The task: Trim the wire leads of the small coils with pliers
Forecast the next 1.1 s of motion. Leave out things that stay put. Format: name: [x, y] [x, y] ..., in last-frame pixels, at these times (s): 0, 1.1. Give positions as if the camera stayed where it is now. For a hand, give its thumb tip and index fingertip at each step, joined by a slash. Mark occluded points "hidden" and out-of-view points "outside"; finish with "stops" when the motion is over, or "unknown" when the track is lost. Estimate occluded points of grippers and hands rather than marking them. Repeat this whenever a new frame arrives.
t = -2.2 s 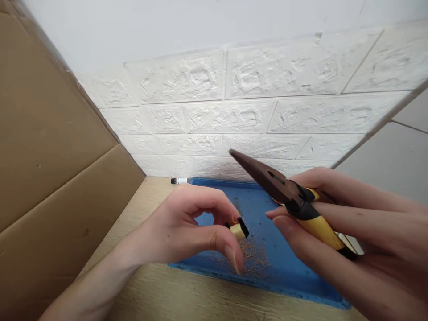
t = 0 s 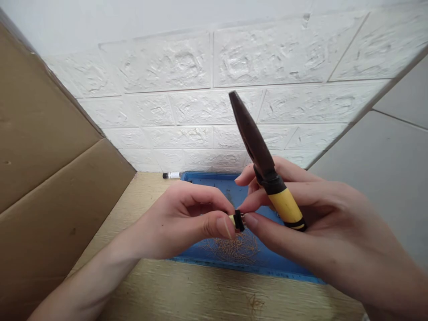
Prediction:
yellow-handled needle-nose pliers: [269, 178] [278, 166]
small yellow and black coil: [236, 220] [231, 210]
left hand: [263, 233]/[239, 237] [236, 195]/[234, 227]
right hand: [237, 214]/[241, 226] [241, 196]/[253, 226]

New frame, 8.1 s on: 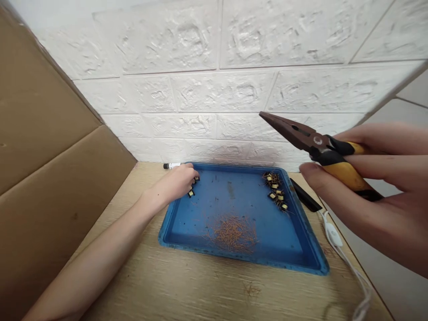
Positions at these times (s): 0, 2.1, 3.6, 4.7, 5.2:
yellow-handled needle-nose pliers: hidden [359, 147] [258, 196] [251, 204] [250, 204]
small yellow and black coil: hidden hidden [218, 201] [226, 223] [225, 221]
left hand: [191, 178]/[196, 184] [268, 192]/[277, 198] [215, 205]/[221, 199] [229, 221]/[232, 208] [228, 219]/[233, 208]

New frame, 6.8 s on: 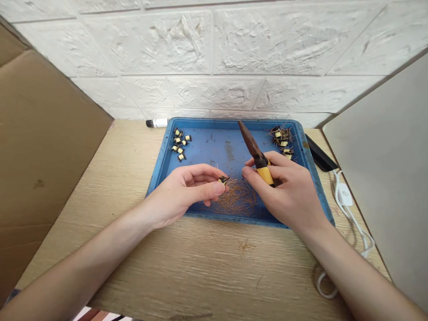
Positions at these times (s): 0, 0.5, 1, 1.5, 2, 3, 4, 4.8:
yellow-handled needle-nose pliers: [259, 160] [258, 161] [258, 160] [257, 161] [256, 161] [255, 161] [258, 161] [255, 169]
small yellow and black coil: [223, 181] [224, 187] [225, 190] [225, 189] [222, 186] [220, 186] [220, 187] [218, 190]
left hand: [234, 191]/[224, 179] [232, 189]/[232, 184] [228, 191]/[233, 187] [229, 188]/[228, 188] [223, 179]/[225, 188] [223, 174]/[222, 196] [226, 174]/[221, 198] [233, 181]/[216, 204]
right hand: [245, 167]/[252, 189] [244, 168]/[251, 190] [244, 169]/[249, 188] [244, 169]/[250, 189] [243, 170]/[250, 190] [242, 171]/[250, 189] [242, 171]/[250, 189] [231, 189]/[237, 212]

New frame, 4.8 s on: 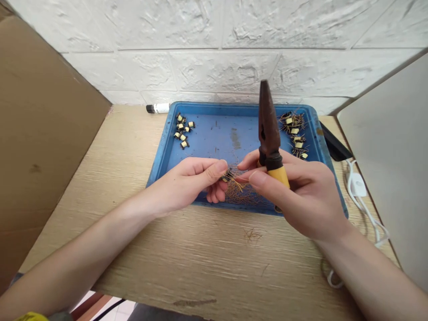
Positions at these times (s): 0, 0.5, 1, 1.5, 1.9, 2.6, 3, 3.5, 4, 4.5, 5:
yellow-handled needle-nose pliers: [271, 152] [265, 153] [271, 150] [281, 144] [291, 137] [292, 136] [285, 138] [274, 140] [269, 141] stops
small yellow and black coil: [227, 176] [219, 176] [226, 186] [234, 180] [240, 177] [238, 181] [238, 183] [235, 185] [235, 193] stops
left hand: [245, 165]/[224, 191] [242, 177]/[208, 193] [245, 179]/[216, 199] [243, 169]/[231, 195] [254, 191]/[237, 179] [256, 192]/[235, 184] [251, 190]/[237, 182] [250, 192]/[235, 185] [241, 195]/[237, 191] [252, 190]/[239, 187] [252, 197]/[241, 187]
right hand: [242, 175]/[248, 199] [240, 177]/[248, 196] [233, 186]/[230, 179] [234, 182]/[237, 182] [236, 177]/[246, 180] [247, 170]/[249, 182] [248, 175]/[253, 189] [244, 178]/[247, 191] [247, 185]/[250, 198] stops

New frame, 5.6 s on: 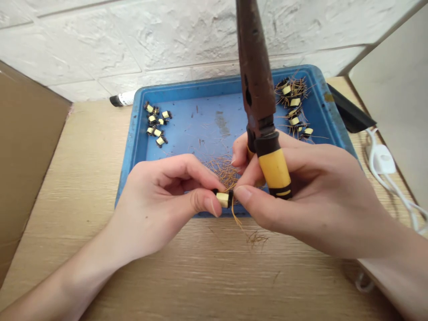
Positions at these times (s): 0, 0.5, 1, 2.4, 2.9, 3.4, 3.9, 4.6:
yellow-handled needle-nose pliers: [261, 114] [274, 105] [271, 102] [267, 110] [287, 99] [281, 101] [272, 108] [268, 112]
small yellow and black coil: [223, 199] [223, 187] [226, 181] [226, 181] [221, 177] [224, 182] [227, 184] [227, 189]
left hand: [247, 204]/[225, 196] [241, 192]/[228, 185] [230, 189]/[235, 182] [225, 181]/[236, 181] [227, 176]/[232, 167] [232, 188]/[236, 171] [230, 185]/[243, 175] [232, 188]/[244, 173]
right hand: [239, 185]/[248, 207] [235, 175]/[243, 197] [232, 174]/[238, 191] [237, 173]/[246, 197] [239, 166]/[247, 189] [242, 172]/[243, 191] [241, 178]/[248, 197] [241, 186]/[249, 204]

